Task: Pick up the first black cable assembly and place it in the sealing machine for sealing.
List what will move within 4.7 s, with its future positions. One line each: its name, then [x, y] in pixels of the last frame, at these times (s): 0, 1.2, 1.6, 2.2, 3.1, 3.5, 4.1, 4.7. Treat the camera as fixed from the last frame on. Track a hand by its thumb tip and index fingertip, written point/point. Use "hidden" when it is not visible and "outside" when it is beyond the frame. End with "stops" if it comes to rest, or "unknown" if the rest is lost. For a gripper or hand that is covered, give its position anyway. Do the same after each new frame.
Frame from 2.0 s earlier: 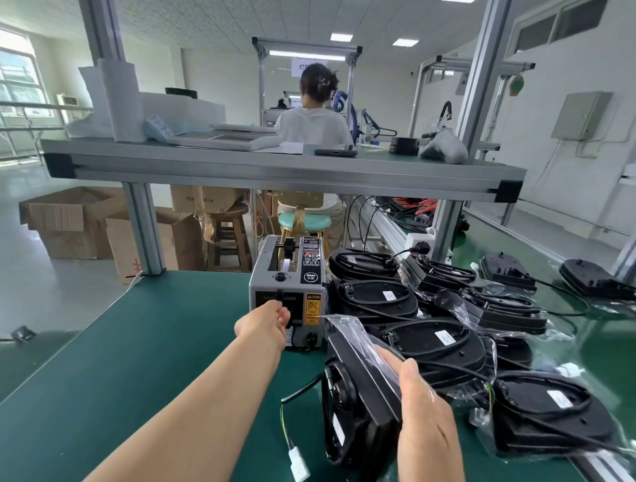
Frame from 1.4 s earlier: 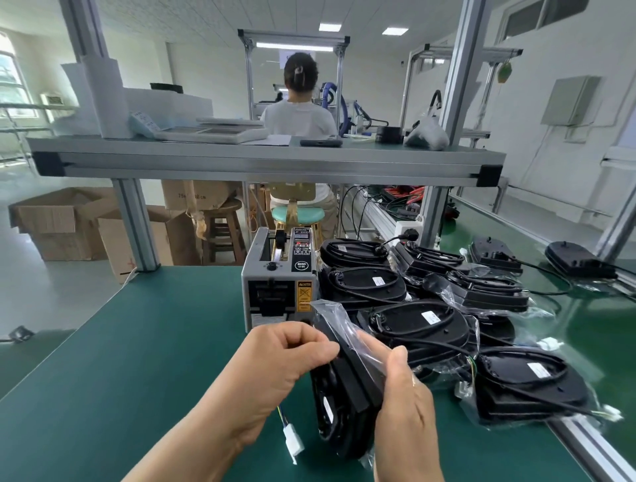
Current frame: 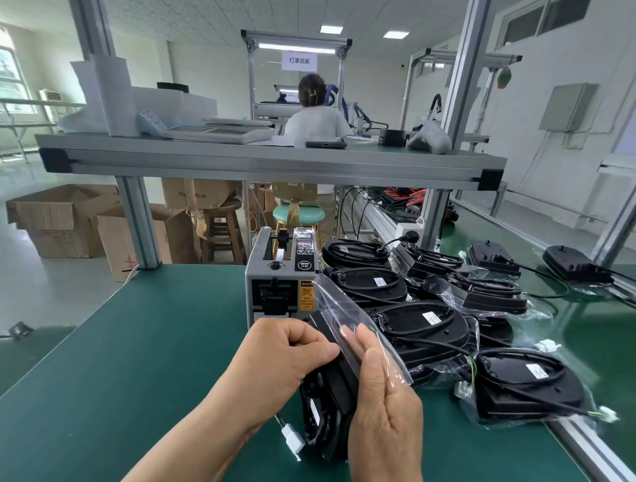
black cable assembly in clear plastic: [333, 393] [332, 391] [331, 393] [322, 379] [315, 391] [316, 394] [317, 397] [321, 416]
left hand: [340, 344]/[334, 356] [332, 360]/[309, 330] [342, 382]/[331, 333] [343, 380]/[321, 326] [339, 443]/[318, 404] [269, 296]/[272, 302] [268, 289]/[263, 291] [337, 399]/[326, 409]

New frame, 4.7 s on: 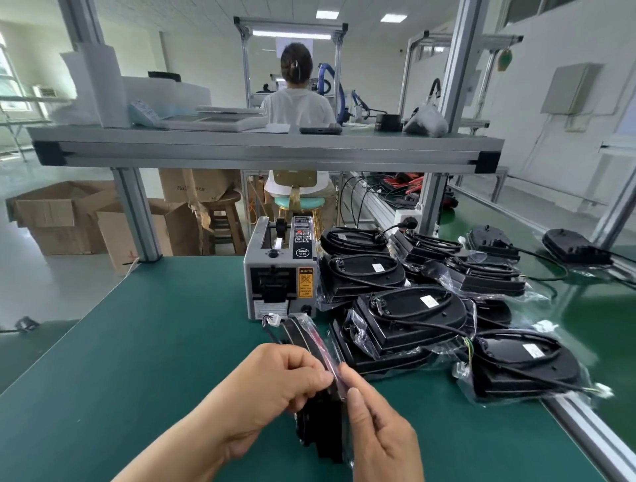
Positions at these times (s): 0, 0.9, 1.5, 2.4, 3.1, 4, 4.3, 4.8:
black cable assembly in clear plastic: [320, 396] [317, 398] [318, 399] [321, 395] [319, 385] [323, 375] [322, 378] [326, 373]
left hand: [335, 379]/[323, 388] [326, 379]/[321, 392] [329, 376]/[326, 389] [334, 380]/[321, 386] [327, 386]/[317, 370] [337, 392]/[323, 379] [266, 289]/[269, 294] [272, 283]/[266, 285]
right hand: [341, 398]/[333, 370] [338, 397]/[330, 372] [344, 395]/[334, 371] [344, 395]/[334, 370] [343, 398]/[335, 374] [306, 318]/[324, 317] [325, 307]/[337, 322] [330, 309]/[339, 327]

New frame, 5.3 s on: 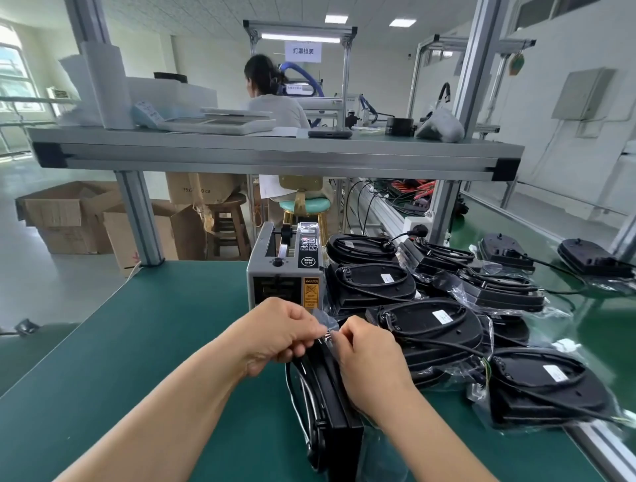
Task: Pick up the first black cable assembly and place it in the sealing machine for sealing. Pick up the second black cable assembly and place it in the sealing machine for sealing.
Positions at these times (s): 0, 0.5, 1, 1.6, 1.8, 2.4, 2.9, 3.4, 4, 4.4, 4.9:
black cable assembly in clear plastic: [328, 407] [326, 411] [325, 411] [327, 411] [326, 410] [342, 419] [343, 433] [268, 449] [152, 293] [176, 292] [189, 289]
left hand: [327, 330]/[317, 335] [318, 337]/[306, 342] [316, 338]/[307, 345] [319, 328]/[303, 326] [319, 329]/[303, 327] [303, 339]/[291, 333] outside/[267, 405] outside/[246, 427] [146, 286]/[144, 298] [169, 283]/[174, 296] [158, 254]/[169, 267]
right hand: [331, 326]/[341, 348] [327, 326]/[337, 347] [326, 326]/[336, 346] [329, 323]/[332, 341] [323, 320]/[324, 336] [310, 380]/[312, 344] [361, 421]/[341, 344] [276, 449]/[282, 357] [271, 389]/[263, 371] [179, 306]/[203, 302] [221, 246]/[203, 261]

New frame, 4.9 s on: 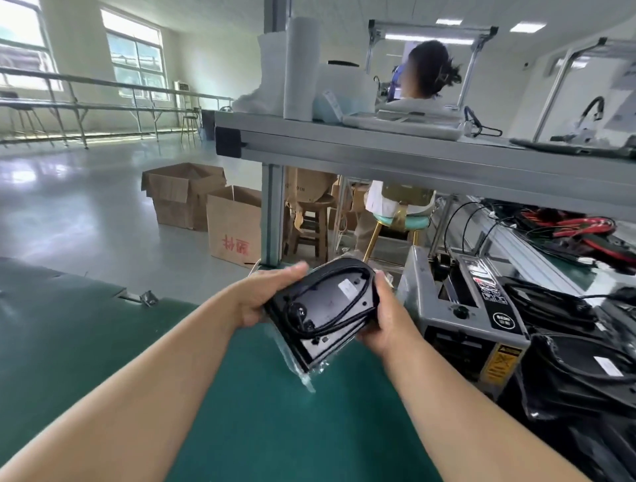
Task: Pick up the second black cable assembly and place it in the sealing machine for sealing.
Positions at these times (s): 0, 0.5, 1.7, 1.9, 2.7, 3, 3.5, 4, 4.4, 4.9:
black cable assembly in clear plastic: [324, 311] [337, 304] [353, 319] stops
left hand: [308, 268]/[307, 281] [312, 300]/[316, 296] outside/[621, 456] outside outside outside outside outside outside outside
right hand: [373, 270]/[346, 282] [353, 305]/[347, 310] outside outside outside outside outside outside unknown

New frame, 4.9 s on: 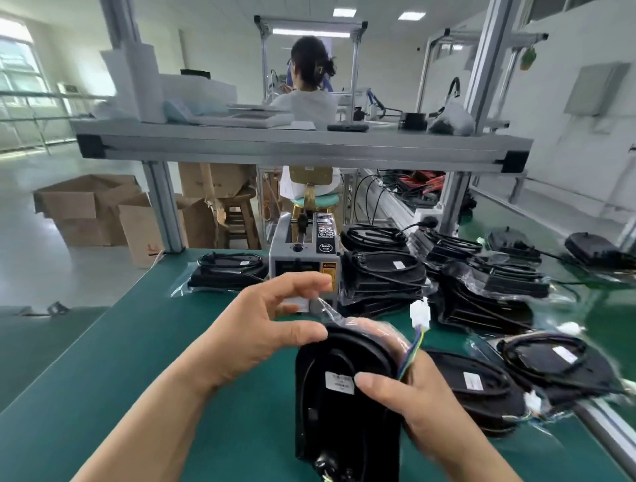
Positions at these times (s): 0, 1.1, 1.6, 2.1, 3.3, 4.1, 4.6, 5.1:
black cable assembly in clear plastic: [348, 403] [362, 362] [357, 361] [353, 360] [336, 365] stops
left hand: [329, 328]/[333, 282] [296, 255]/[309, 266] unknown
right hand: [348, 373]/[341, 322] [348, 375]/[353, 307] unknown

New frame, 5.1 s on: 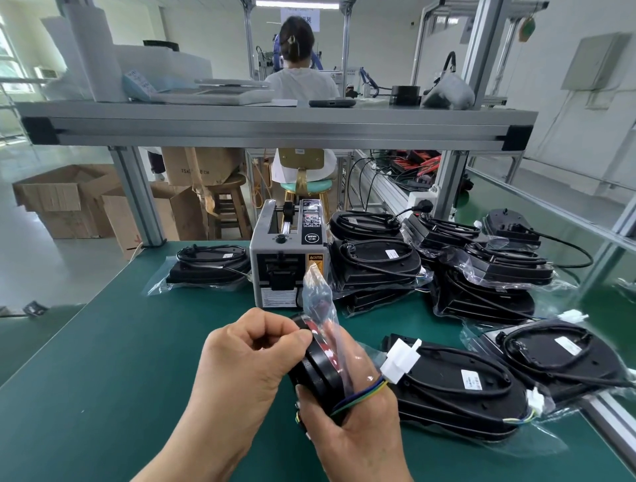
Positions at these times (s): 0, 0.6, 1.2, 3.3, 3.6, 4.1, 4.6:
black cable assembly in clear plastic: [320, 374] [320, 374] [314, 372] [336, 371] [337, 367] [341, 370] [342, 381]
left hand: [322, 335]/[305, 340] [312, 337]/[306, 344] [311, 337]/[287, 316] [285, 296]/[291, 300] [279, 267]/[279, 271] [312, 287]/[305, 292] [356, 362]/[344, 367]
right hand: [303, 392]/[317, 320] [300, 396]/[321, 321] [301, 396]/[315, 324] [320, 401]/[357, 336] [319, 398]/[355, 334] [330, 397]/[356, 337] [332, 400]/[353, 340]

